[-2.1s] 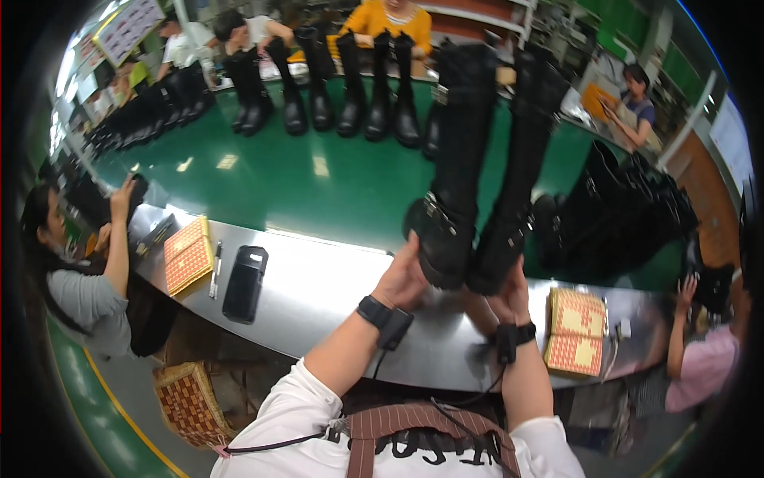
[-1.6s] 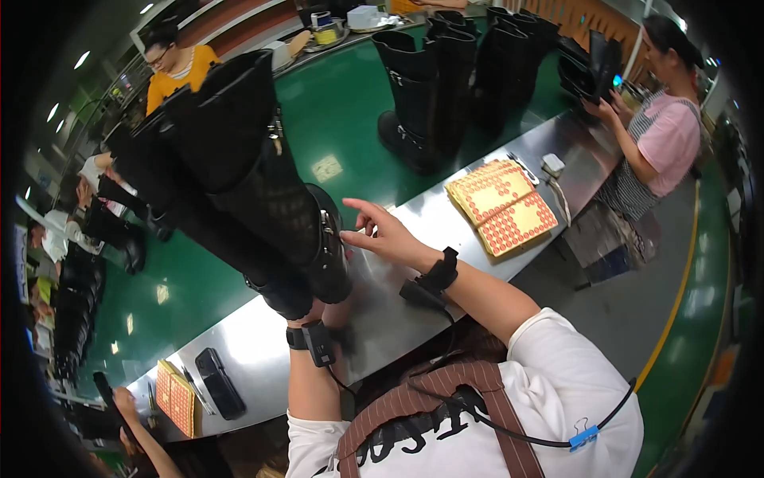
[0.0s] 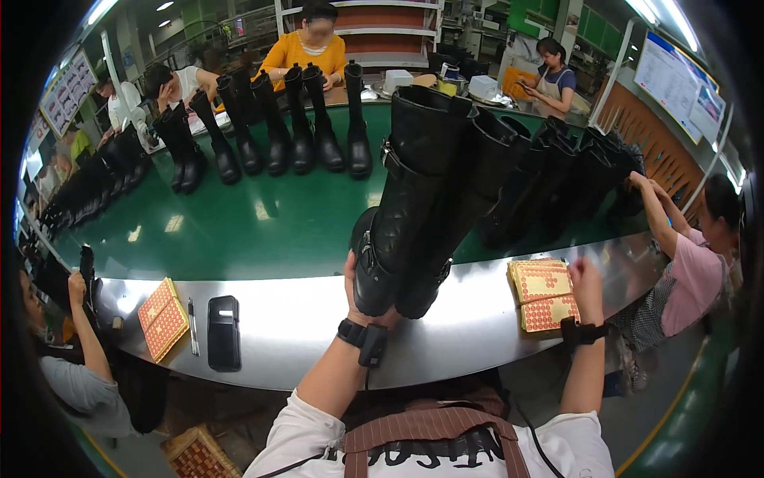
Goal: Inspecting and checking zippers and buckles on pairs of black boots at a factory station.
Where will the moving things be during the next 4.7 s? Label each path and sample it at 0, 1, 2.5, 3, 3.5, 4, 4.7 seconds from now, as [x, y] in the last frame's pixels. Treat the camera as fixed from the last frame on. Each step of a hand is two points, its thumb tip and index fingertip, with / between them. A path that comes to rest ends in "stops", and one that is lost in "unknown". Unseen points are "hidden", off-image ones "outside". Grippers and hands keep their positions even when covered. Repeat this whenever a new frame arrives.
tall black buckled boot: [403, 203] [413, 206] [389, 118] stops
tall black buckled boot: [460, 215] [475, 217] [419, 118] stops
tall black buckled boot: [516, 191] [516, 191] [516, 191] [487, 183] [451, 209] [392, 218] [387, 270]
tall black buckled boot: [547, 197] [547, 197] [547, 197] [523, 191] [498, 272] [474, 256] [529, 261]
small round red sticker: [579, 262] [487, 119] [378, 72] [378, 72] [378, 72] hidden hidden
left hand: [353, 248]/[396, 230] [349, 252]/[388, 231] [353, 268]/[370, 266] [361, 261]/[373, 260] [452, 317]/[399, 235] [412, 273]/[395, 247] [388, 335]/[267, 279]
right hand: [573, 267]/[576, 266] [497, 204]/[493, 112] [371, 240]/[355, 213] [511, 159]/[525, 143] [477, 237]/[489, 196] [438, 339]/[483, 276] [545, 310]/[576, 283]

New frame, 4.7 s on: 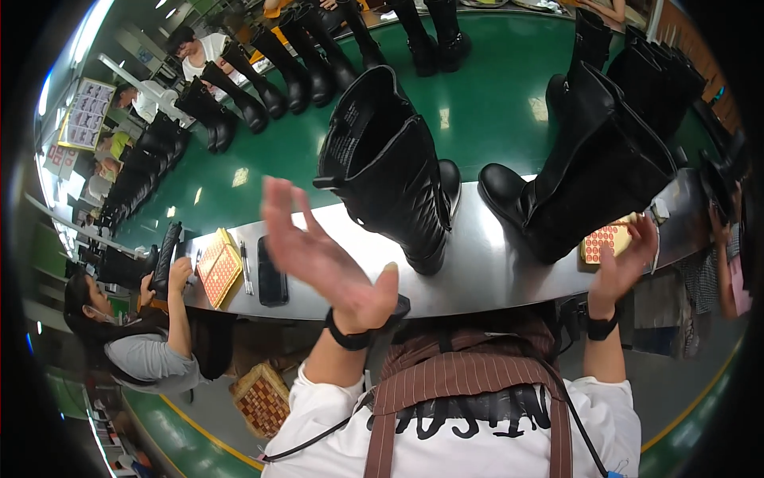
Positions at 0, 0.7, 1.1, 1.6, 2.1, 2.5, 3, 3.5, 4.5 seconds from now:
tall black buckled boot: [396, 179] [403, 263] [384, 187] [396, 174] [413, 167] [400, 176] stops
tall black buckled boot: [579, 179] [579, 179] [579, 179] [579, 179] [579, 179] [579, 179] [579, 179] [589, 173] [568, 167]
left hand: [402, 257]/[262, 203] [384, 415]/[423, 388] [337, 189]/[309, 140] [451, 259]/[418, 224] [443, 251]/[422, 226] [442, 259]/[419, 228] [512, 252]/[507, 241] [525, 231]/[523, 240] [427, 261]/[401, 220]
right hand: [607, 243]/[644, 215] [447, 206]/[441, 196] [435, 191]/[433, 178] [455, 234]/[460, 237] [464, 194]/[466, 223] [520, 243]/[539, 226] [615, 188]/[671, 167] [537, 253]/[544, 225] [530, 248]/[534, 217]

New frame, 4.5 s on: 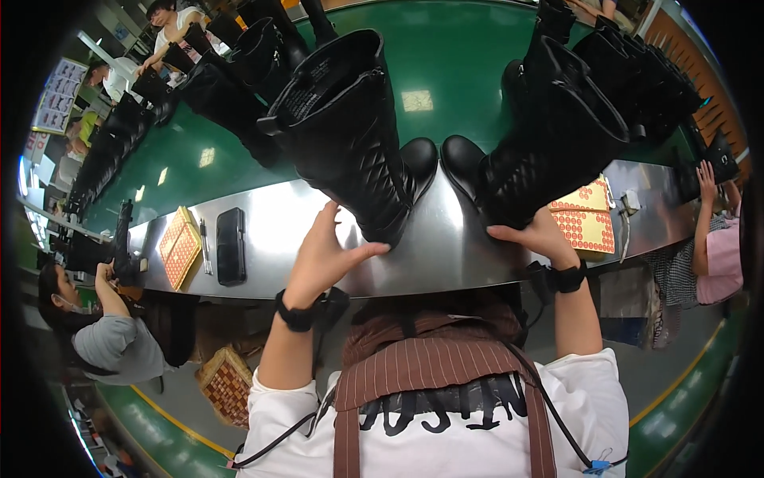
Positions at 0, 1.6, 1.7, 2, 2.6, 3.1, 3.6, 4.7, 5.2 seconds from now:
tall black buckled boot: [356, 149] [364, 60] [366, 59] [369, 61] [374, 63] [411, 78] [365, 76] [375, 69] [492, 105]
tall black buckled boot: [537, 149] [437, 49] [439, 48] [443, 49] [442, 52] [466, 87] [401, 70] [427, 63] [534, 169]
left hand: [383, 244]/[356, 200] [350, 138]/[381, 126] [349, 138]/[380, 125] [348, 139]/[373, 127] [349, 134]/[369, 126] [359, 138]/[396, 118] [356, 137]/[396, 115] [364, 135]/[399, 115] [437, 174]/[455, 150]
right hand: [493, 232]/[498, 200] [488, 127]/[457, 118] [488, 127]/[460, 118] [490, 127]/[469, 119] [488, 122]/[466, 120] [460, 158]/[480, 110] [454, 140]/[449, 114] [484, 160]/[481, 103] [523, 231]/[503, 185]

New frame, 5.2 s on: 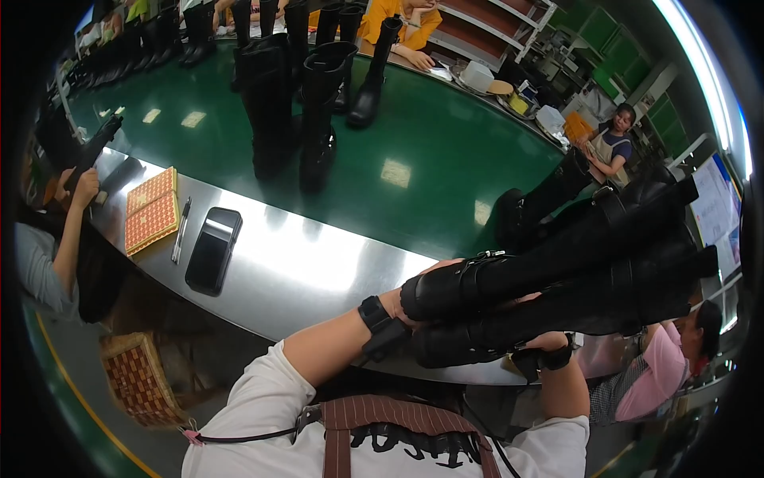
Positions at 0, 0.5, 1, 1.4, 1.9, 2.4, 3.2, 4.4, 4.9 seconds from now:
tall black buckled boot: [543, 257] [491, 169] [469, 93] [477, 98] stops
tall black buckled boot: [561, 313] [542, 185] [436, 91] [447, 88] stops
left hand: [460, 281]/[478, 265] [364, 218]/[376, 220] [373, 234]/[382, 237] [373, 232]/[381, 235] [367, 224]/[373, 228] [365, 226]/[372, 230] [367, 227]/[373, 230] [369, 228]/[368, 235] [370, 229]/[369, 236]
right hand: [502, 342]/[502, 305] [462, 219]/[473, 197] [426, 142]/[445, 132] [422, 160]/[435, 150] [473, 234]/[457, 231] [445, 254]/[433, 252] [441, 257]/[429, 255] [439, 259]/[427, 258] [436, 261]/[426, 257]

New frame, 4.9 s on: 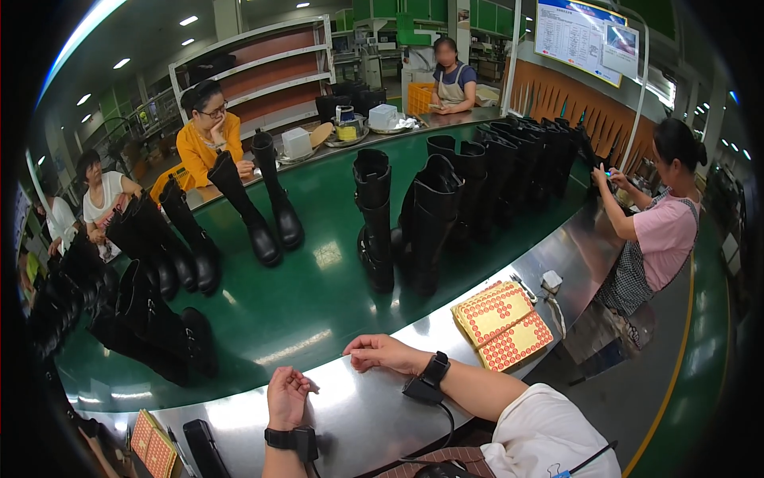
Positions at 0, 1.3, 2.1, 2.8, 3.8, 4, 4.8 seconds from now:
right hand: [353, 354]/[345, 354] [359, 355]/[354, 353] [353, 365]/[347, 359] [353, 365]/[346, 358] [352, 369]/[346, 362] stops

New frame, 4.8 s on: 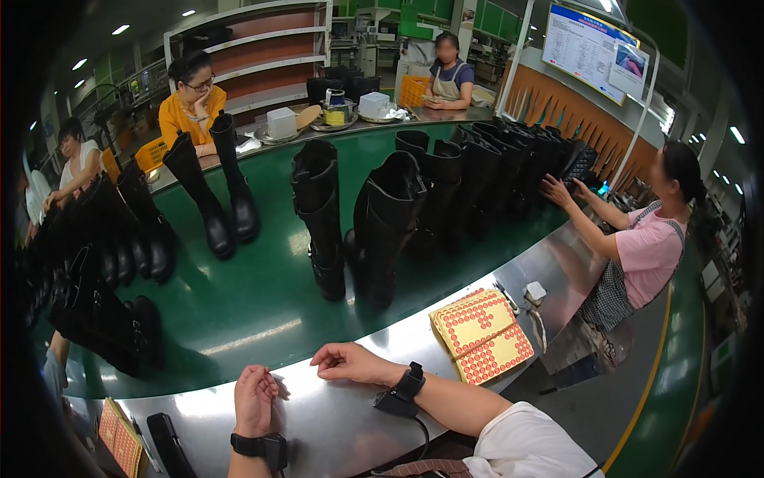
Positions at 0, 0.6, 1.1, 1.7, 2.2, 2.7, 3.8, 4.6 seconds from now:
left hand: [258, 368]/[262, 371] [260, 368]/[267, 370] [265, 368]/[271, 364] [270, 366]/[281, 370] [201, 319]/[221, 315] [128, 278]/[145, 286] [263, 336]/[280, 335] [294, 353]/[306, 350]
right hand: [321, 376]/[313, 366] [321, 376]/[313, 366] [323, 376]/[315, 366] [326, 374]/[320, 364] [331, 362]/[325, 355] [337, 364]/[331, 361] [314, 361]/[308, 358] [317, 366]/[304, 354]

